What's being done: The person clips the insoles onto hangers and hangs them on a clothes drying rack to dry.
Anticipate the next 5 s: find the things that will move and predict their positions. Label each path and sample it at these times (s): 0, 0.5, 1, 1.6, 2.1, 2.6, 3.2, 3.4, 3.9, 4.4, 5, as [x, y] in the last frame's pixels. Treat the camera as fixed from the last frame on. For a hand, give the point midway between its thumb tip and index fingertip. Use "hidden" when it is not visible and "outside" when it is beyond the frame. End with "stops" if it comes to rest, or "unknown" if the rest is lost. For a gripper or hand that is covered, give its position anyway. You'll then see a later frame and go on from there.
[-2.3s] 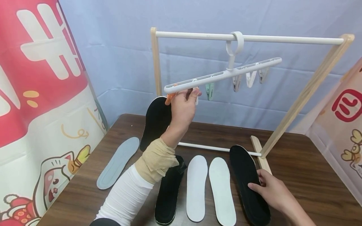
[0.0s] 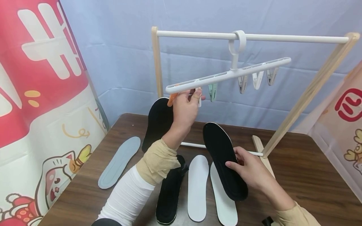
black insole: [224, 161] [219, 158] [217, 154] [214, 151] [212, 148] [211, 145] [209, 142] [208, 142] [206, 142] [203, 142] hidden
right hand: [230, 159] [225, 156] [223, 153] [221, 152] [219, 148] [217, 145] [215, 143] [214, 142] [212, 142] [210, 143] unknown

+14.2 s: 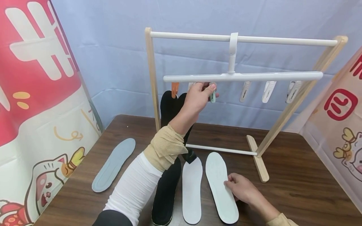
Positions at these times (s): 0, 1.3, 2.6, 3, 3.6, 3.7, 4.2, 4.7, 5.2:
pale mint-white insole: [221, 187] [224, 179] [224, 169] [223, 166] [221, 160] [221, 159] [221, 156] [222, 152] [221, 149]
right hand: [230, 183] [233, 175] [232, 164] [232, 162] [230, 156] [230, 155] [230, 152] [231, 149] [230, 147]

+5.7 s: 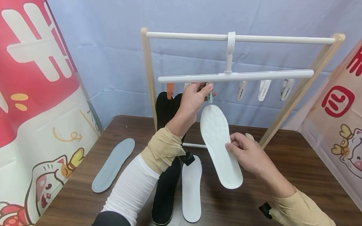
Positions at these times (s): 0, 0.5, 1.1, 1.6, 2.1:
pale mint-white insole: [221, 147] [220, 145] [220, 142] [218, 140] [216, 139]
right hand: [230, 144] [230, 142] [229, 139] [228, 137] [227, 137]

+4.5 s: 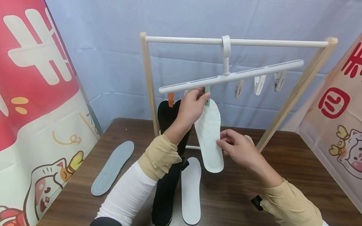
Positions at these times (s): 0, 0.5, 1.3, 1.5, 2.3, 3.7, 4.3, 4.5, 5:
pale mint-white insole: [209, 136] [206, 131] [202, 129] stops
right hand: [220, 140] [224, 141] [234, 136] [238, 133] [258, 119] [283, 87] [278, 80] stops

